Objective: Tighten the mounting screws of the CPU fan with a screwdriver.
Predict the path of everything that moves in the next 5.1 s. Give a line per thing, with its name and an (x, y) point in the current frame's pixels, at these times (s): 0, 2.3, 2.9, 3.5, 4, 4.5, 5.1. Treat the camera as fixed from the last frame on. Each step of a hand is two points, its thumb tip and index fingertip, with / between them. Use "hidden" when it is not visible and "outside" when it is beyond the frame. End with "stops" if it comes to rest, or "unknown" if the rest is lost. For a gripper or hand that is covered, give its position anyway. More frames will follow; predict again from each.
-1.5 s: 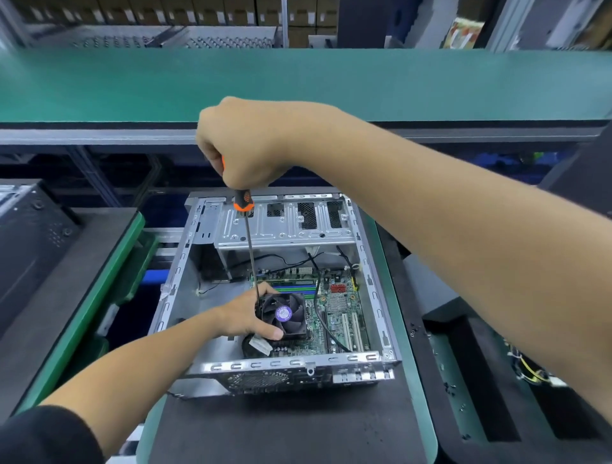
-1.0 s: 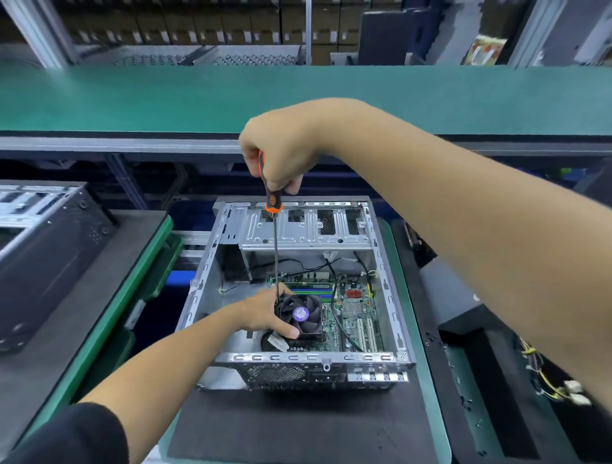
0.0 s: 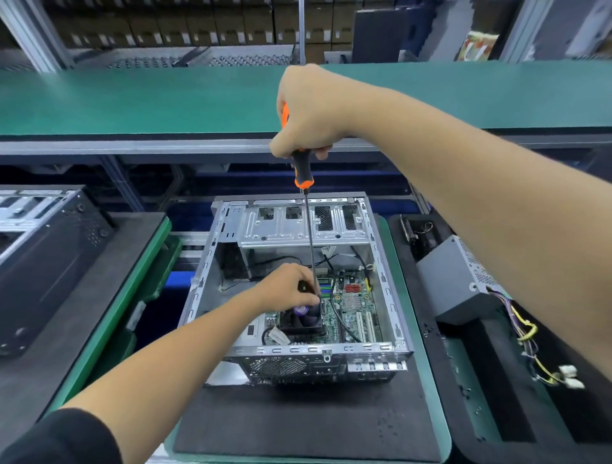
orange and black long screwdriver: (304, 182) hidden hidden hidden (320, 212) (313, 173) (469, 144)
left hand: (320, 300)/(317, 299) (320, 329)/(327, 319) (320, 328)/(330, 320) (321, 329)/(329, 319) (335, 319)/(329, 317) (335, 298)/(317, 305) (444, 282)/(436, 306)

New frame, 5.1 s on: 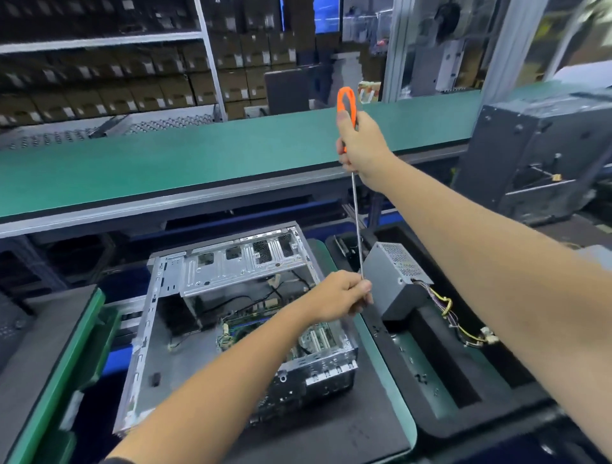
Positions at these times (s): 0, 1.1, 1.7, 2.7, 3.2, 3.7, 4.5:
orange and black long screwdriver: (352, 167) (425, 264) (430, 265) (408, 219) (400, 205) (403, 207) (407, 190)
left hand: (365, 280)/(365, 302) (412, 355)/(412, 358) (417, 361)/(420, 362) (379, 307)/(378, 308) (376, 312)/(370, 317) (371, 319)/(374, 316) (372, 291)/(381, 295)
right hand: (340, 108)/(338, 126) (401, 244)/(420, 250) (406, 247)/(430, 253) (387, 201)/(411, 205) (376, 188)/(403, 192) (379, 189)/(405, 196) (388, 161)/(411, 169)

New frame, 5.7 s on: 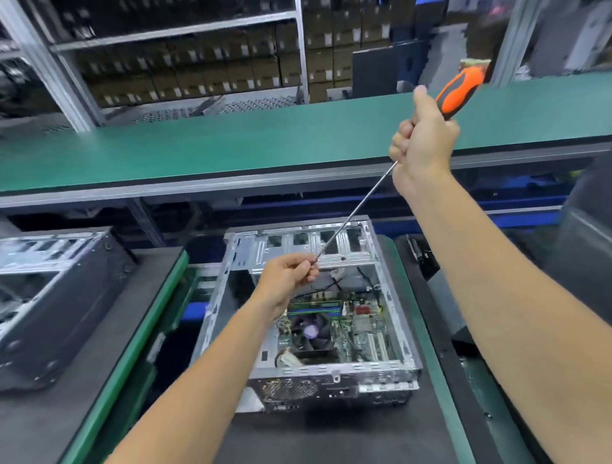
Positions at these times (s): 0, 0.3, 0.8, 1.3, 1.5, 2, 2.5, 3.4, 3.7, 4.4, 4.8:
orange and black long screwdriver: (405, 153) (343, 167) (331, 166) (323, 163) (314, 154) (304, 153) (255, 151) (253, 203) (256, 218) (252, 218) (254, 228)
left hand: (307, 264)/(315, 261) (269, 278)/(278, 277) (260, 277)/(269, 272) (273, 275)/(281, 271) (268, 272)/(279, 267) (264, 260)/(276, 255) (267, 244)/(275, 242) (273, 251)/(270, 256) (274, 256)/(275, 256) (272, 258)/(273, 260) (273, 261)/(274, 259)
right hand: (413, 92)/(420, 117) (345, 106)/(354, 130) (330, 118)/(339, 136) (318, 109)/(331, 133) (307, 99)/(321, 125) (294, 100)/(307, 122) (228, 104)/(246, 123) (228, 171)/(244, 191) (234, 189)/(249, 214) (226, 189)/(247, 200) (245, 217)/(246, 212)

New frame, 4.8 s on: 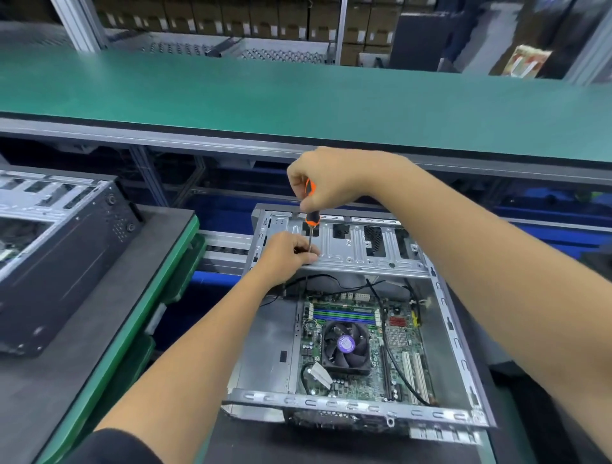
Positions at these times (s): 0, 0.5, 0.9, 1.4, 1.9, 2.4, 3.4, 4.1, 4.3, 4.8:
orange and black long screwdriver: (312, 221) (310, 218) (313, 215) (309, 210) (309, 204) (306, 208) (318, 210) (317, 213) (314, 215) (311, 213)
left hand: (315, 257)/(318, 256) (296, 296)/(294, 290) (295, 292)/(306, 291) (294, 294)/(306, 292) (292, 295)/(305, 292) stops
right hand: (303, 205)/(306, 200) (310, 198)/(304, 194) (297, 194)/(306, 186) (293, 184)/(302, 177) (293, 177)/(301, 167) (289, 182)/(297, 178) (313, 182)/(311, 184) (303, 175)/(324, 179) (301, 183)/(310, 186) (307, 184)/(302, 185)

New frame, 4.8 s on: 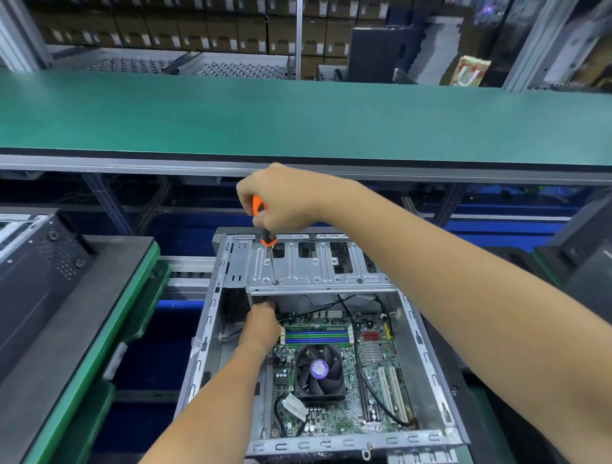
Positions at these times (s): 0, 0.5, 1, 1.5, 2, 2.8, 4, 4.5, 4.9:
orange and black long screwdriver: (269, 241) (275, 232) (276, 230) (278, 229) (279, 229) (280, 227) (281, 227) (279, 231) (279, 232)
right hand: (261, 212)/(256, 213) (258, 197)/(266, 199) (259, 194)/(269, 198) (264, 192)/(272, 199) (265, 195)/(272, 200) (264, 192)/(274, 197) (264, 191)/(279, 193) (262, 198)/(274, 195) (260, 203)/(272, 200)

